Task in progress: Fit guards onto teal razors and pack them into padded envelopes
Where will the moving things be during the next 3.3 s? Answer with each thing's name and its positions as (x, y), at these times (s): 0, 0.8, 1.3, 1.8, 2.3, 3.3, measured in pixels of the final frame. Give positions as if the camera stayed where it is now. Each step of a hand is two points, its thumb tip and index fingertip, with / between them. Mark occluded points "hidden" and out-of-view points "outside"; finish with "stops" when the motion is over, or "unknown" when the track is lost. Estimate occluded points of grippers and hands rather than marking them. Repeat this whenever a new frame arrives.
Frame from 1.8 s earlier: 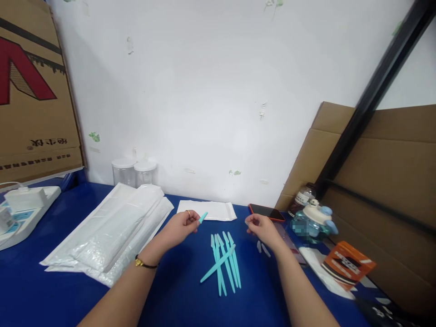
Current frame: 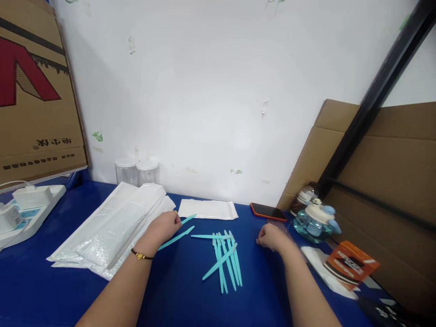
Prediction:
teal razor: (181, 223) (211, 226) (211, 229) (216, 255) stops
teal razor: (176, 238) (176, 238) (176, 238) (181, 235) (187, 222) (212, 232)
clear razor guard: (258, 241) (230, 220) (223, 224) (230, 239) stops
clear razor guard: (270, 245) (270, 245) (270, 245) (266, 243) (264, 242) (226, 229)
left hand: (178, 224)/(178, 226) (214, 227)/(212, 235) (214, 229)/(213, 234) (176, 239)/(177, 237) (186, 226)/(184, 226) (210, 234)/(209, 236)
right hand: (259, 242)/(261, 244) (235, 216)/(238, 219) (227, 221)/(231, 223) (249, 227)/(248, 227) (267, 242)/(268, 242) (228, 231)/(229, 225)

